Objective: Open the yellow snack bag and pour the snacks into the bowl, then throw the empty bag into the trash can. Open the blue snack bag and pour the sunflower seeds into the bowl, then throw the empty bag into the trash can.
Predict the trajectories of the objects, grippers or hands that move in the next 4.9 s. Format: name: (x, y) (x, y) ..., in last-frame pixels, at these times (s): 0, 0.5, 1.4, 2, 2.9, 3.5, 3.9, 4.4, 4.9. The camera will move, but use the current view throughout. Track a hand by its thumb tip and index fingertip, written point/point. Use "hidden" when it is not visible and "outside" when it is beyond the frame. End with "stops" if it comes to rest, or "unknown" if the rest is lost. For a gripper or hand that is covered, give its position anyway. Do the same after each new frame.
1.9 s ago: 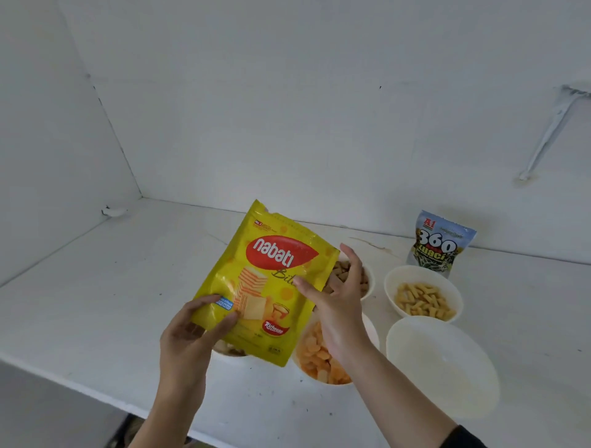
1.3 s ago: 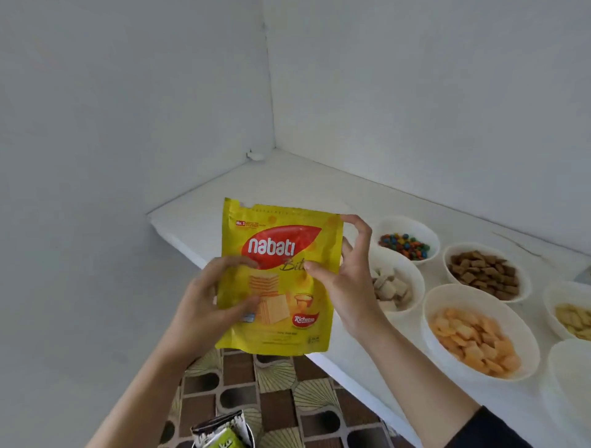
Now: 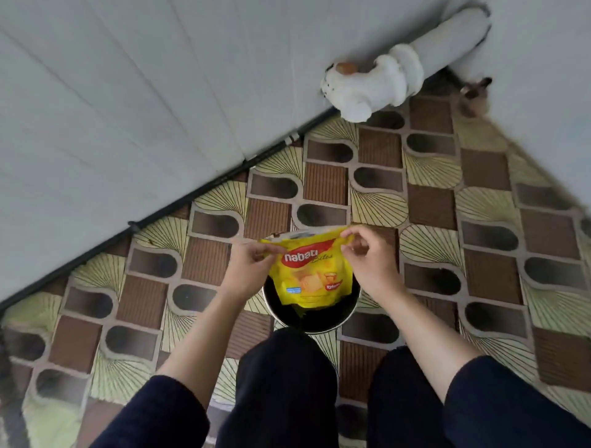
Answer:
yellow Nabati snack bag: (307, 269) (316, 250) hidden hidden hidden hidden hidden hidden hidden
left hand: (274, 255)/(286, 254) (263, 133)/(278, 113) unknown
right hand: (343, 250)/(340, 242) (369, 126)/(369, 107) unknown

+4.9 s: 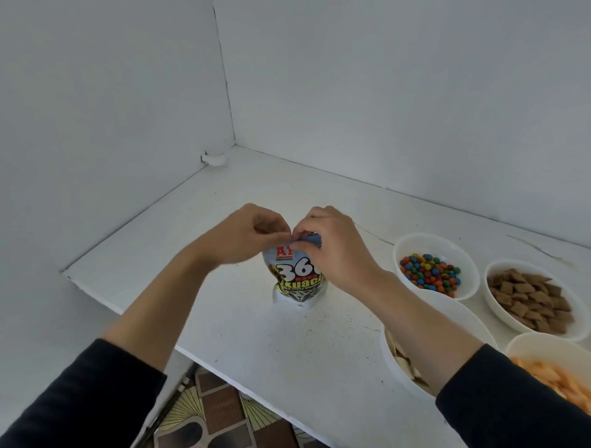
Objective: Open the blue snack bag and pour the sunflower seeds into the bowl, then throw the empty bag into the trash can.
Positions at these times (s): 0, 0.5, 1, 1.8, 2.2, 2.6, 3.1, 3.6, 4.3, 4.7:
blue 360 Kuaci sunflower seed bag: (295, 273) (303, 286) (306, 281) (379, 228) (536, 215) outside outside outside outside outside
left hand: (290, 233)/(291, 243) (285, 253)/(292, 253) (285, 239)/(301, 244) (351, 235)/(344, 206) (431, 249)/(411, 205) outside outside outside outside outside
right hand: (288, 242)/(292, 239) (305, 275)/(310, 271) (314, 266)/(317, 264) (385, 191)/(383, 195) (553, 164)/(541, 175) outside outside outside outside outside

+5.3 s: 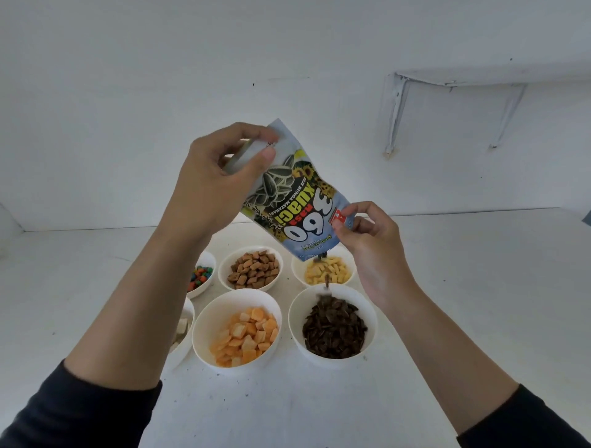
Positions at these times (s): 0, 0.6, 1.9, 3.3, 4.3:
blue 360 Kuaci sunflower seed bag: (287, 195) (308, 222) (303, 289) (57, 358) outside
left hand: (267, 147)/(272, 140) (297, 183)/(304, 167) (283, 277)/(291, 263) outside outside
right hand: (333, 226)/(340, 217) (341, 253)/(349, 248) (327, 275)/(331, 267) (64, 311)/(52, 293) outside

